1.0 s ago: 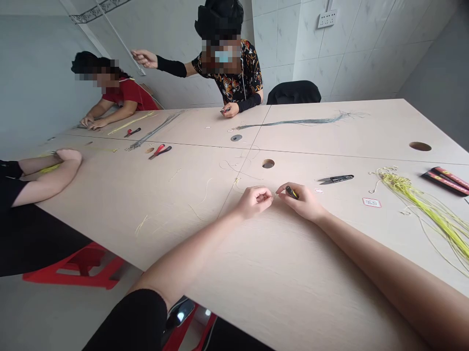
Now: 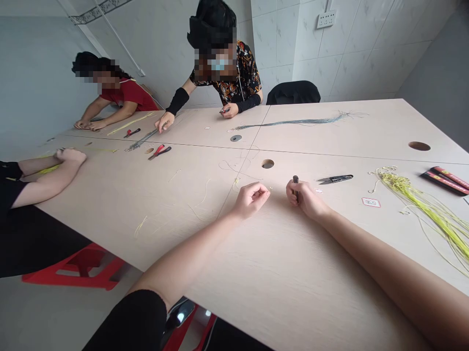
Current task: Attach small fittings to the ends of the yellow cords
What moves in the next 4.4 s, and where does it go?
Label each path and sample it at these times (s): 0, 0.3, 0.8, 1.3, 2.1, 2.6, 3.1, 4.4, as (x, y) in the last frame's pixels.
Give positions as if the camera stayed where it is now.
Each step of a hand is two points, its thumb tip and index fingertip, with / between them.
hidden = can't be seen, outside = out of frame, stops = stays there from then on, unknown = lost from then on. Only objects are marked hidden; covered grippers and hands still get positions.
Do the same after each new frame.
black and yellow lighter: (296, 187) (290, 196) (288, 200) (285, 199) (284, 200) (289, 197) (295, 194) hidden
thin yellow cord: (268, 191) (263, 186) (271, 193) (272, 195) (273, 196) (273, 195) (275, 196) (350, 153)
left hand: (269, 193)/(265, 200) (266, 188)/(260, 196) (273, 195)/(266, 204) (275, 196)/(268, 205) (276, 197)/(268, 206) (275, 197)/(268, 206) (275, 199)/(268, 207) (271, 199)/(274, 195)
right hand: (289, 184)/(293, 195) (285, 182)/(287, 201) (283, 197)/(290, 206) (281, 198)/(291, 205) (279, 199)/(290, 206) (282, 191)/(287, 205) (277, 195)/(277, 197) unknown

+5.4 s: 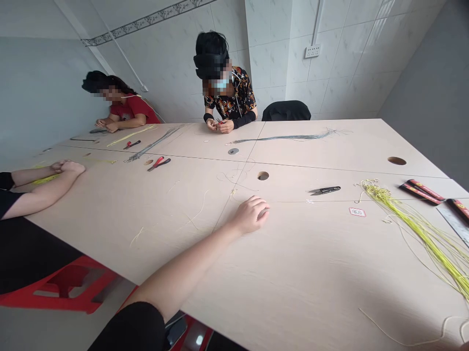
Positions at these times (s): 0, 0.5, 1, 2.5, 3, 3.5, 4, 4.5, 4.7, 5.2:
black and yellow lighter: hidden hidden (424, 158) (377, 180) (375, 177) (344, 178) (345, 179) (356, 174) (354, 176) (351, 177)
thin yellow cord: (344, 201) (368, 223) (390, 244) (384, 244) (383, 243) hidden hidden hidden hidden hidden
left hand: (267, 212)/(270, 212) (266, 212)/(270, 212) (266, 212)/(270, 214) (266, 213)/(269, 214) (265, 213)/(268, 215) (239, 195)/(237, 196) (232, 196)/(233, 196) (240, 194)/(244, 196) stops

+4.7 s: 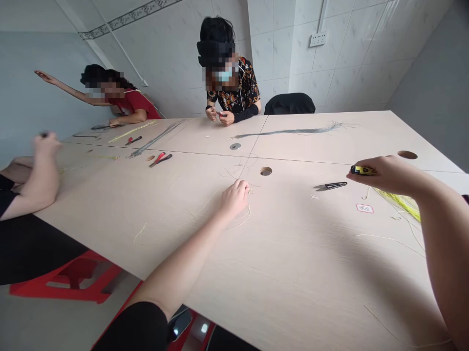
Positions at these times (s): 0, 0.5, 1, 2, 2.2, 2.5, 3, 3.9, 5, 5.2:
black and yellow lighter: (362, 171) (359, 172) (301, 200) (293, 205) (294, 204) (299, 199) (289, 210) (288, 202) stops
thin yellow cord: (248, 212) (248, 212) (248, 213) (246, 217) (247, 217) (252, 186) (255, 192) (277, 204) stops
left hand: (245, 189)/(247, 192) (244, 188)/(247, 191) (247, 192)/(251, 194) (251, 194)/(254, 197) (253, 193)/(256, 196) (264, 199)/(266, 204) (271, 205)/(271, 210) (276, 207)/(272, 209) stops
right hand: (348, 176)/(366, 182) (346, 178)/(359, 184) (298, 203)/(293, 205) (292, 207)/(287, 207) (293, 207)/(287, 205) (286, 203)/(282, 203) (284, 213)/(279, 214) (281, 205)/(280, 207) stops

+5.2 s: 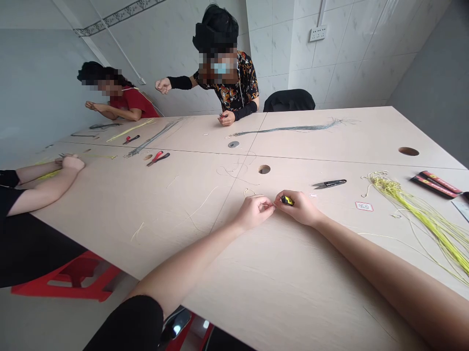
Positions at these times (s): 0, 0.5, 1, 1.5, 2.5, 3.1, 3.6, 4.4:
right hand: (278, 203)/(277, 206) (280, 204)/(277, 206) (281, 204)/(277, 205) (282, 198)/(282, 200) (280, 204)/(292, 208) (280, 204)/(288, 209) (282, 199)/(289, 207) (279, 200)/(277, 204)

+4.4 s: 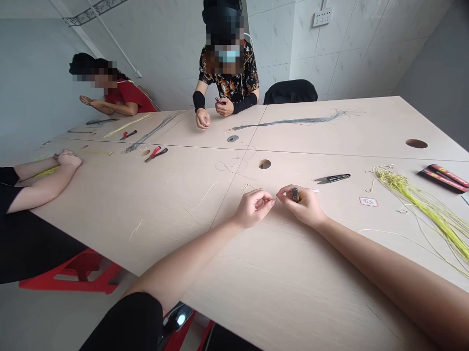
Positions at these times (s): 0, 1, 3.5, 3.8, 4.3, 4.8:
black and yellow lighter: (295, 195) (295, 197) hidden (391, 151) (310, 183) (306, 185)
thin yellow cord: hidden hidden hidden (246, 197) (254, 188) (254, 188)
left hand: (274, 201)/(271, 206) (274, 202)/(271, 207) (262, 195)/(264, 199) (239, 184)/(244, 183) (251, 189)/(255, 190) (250, 189)/(253, 193)

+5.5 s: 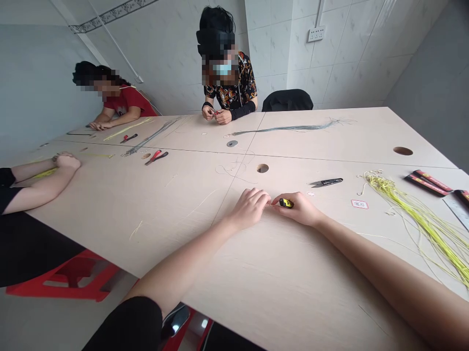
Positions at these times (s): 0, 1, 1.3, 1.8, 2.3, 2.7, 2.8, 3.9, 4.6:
black and yellow lighter: (286, 203) (285, 200) (287, 198) (288, 198) (287, 196) (285, 192) (283, 194) stops
left hand: (261, 202)/(267, 207) (266, 197)/(268, 187) (271, 201)/(269, 194) (275, 206)/(269, 209) (274, 203)/(267, 208) (272, 199)/(263, 206) (272, 199)/(263, 206) (273, 203)/(262, 211) (275, 203)/(262, 211)
right hand: (276, 207)/(273, 209) (272, 203)/(275, 209) (274, 202)/(279, 208) (276, 202)/(279, 207) (276, 199)/(276, 204) (277, 195)/(282, 203) (278, 195)/(285, 206) (277, 201)/(288, 207) (276, 199)/(287, 206)

